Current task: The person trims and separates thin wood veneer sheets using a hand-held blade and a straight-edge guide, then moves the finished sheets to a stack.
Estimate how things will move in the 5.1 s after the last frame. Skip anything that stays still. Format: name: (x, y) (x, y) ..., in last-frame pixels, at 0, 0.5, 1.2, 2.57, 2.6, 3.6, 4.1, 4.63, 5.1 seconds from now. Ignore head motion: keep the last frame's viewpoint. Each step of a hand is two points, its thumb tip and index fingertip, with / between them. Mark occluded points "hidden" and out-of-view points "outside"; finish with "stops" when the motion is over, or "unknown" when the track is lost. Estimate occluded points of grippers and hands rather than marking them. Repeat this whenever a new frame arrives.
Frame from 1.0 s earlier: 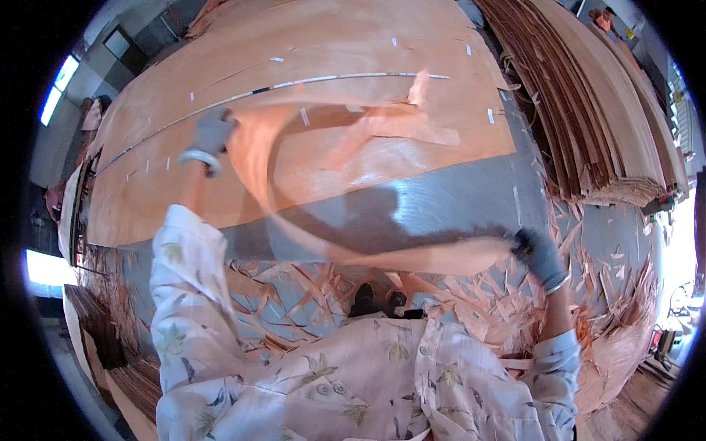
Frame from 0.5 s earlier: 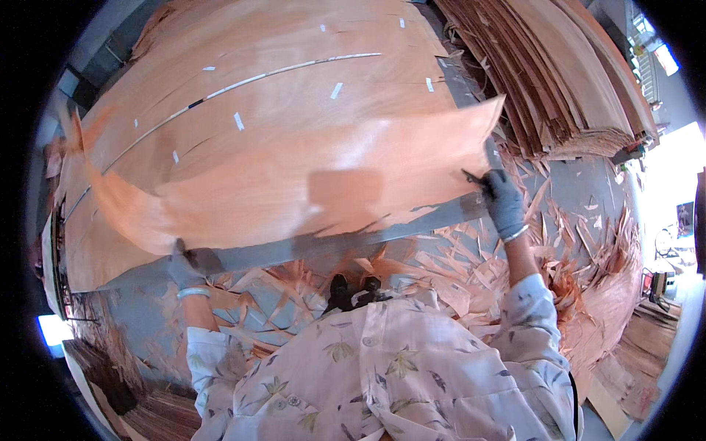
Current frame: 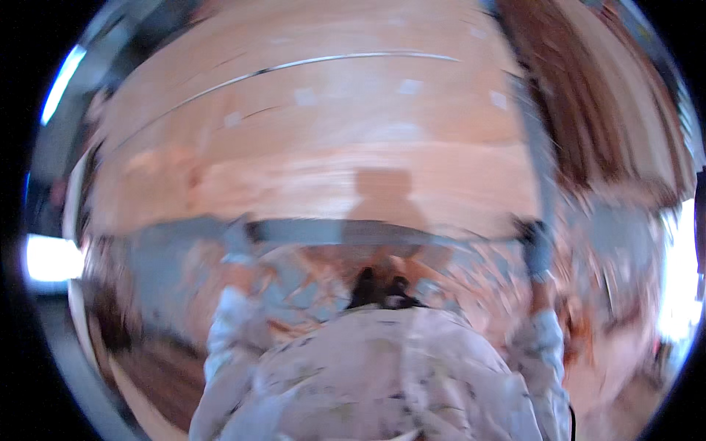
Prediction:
long thin veneer strip: (325, 182) (317, 191) (459, 210) hidden hidden hidden hidden hidden hidden
small dark hand blade: (522, 227) (543, 236) (564, 294) (571, 322) (574, 314) (591, 193) (572, 122) (564, 99) (526, 61)
left hand: (256, 216)/(256, 213) (272, 211)/(258, 212) (288, 146)/(285, 134) (497, 172)/(489, 160) (502, 176)/(497, 161) (520, 135)/(500, 119) (513, 68)/(505, 65) (495, 25)/(488, 20) outside
right hand: (527, 239)/(524, 231) (547, 251)/(547, 237) (556, 309)/(560, 306) (566, 323)/(562, 323) (570, 318)/(566, 317) (596, 206)/(595, 206) (581, 128)/(575, 127) (570, 104)/(567, 106) (528, 63)/(528, 64)

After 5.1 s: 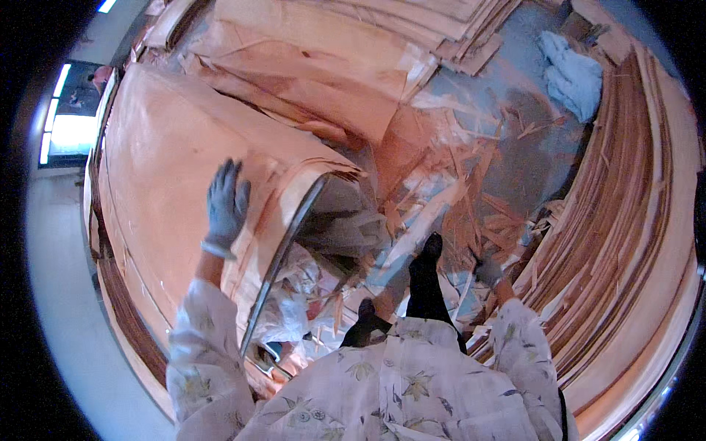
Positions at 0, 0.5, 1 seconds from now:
small dark hand blade: (475, 258) (442, 211) (379, 151)
left hand: (240, 196)/(231, 177) (255, 169)/(240, 152) (241, 182)/(222, 176)
right hand: (468, 268)/(472, 264) (434, 221)/(435, 223) (380, 152)/(378, 149)

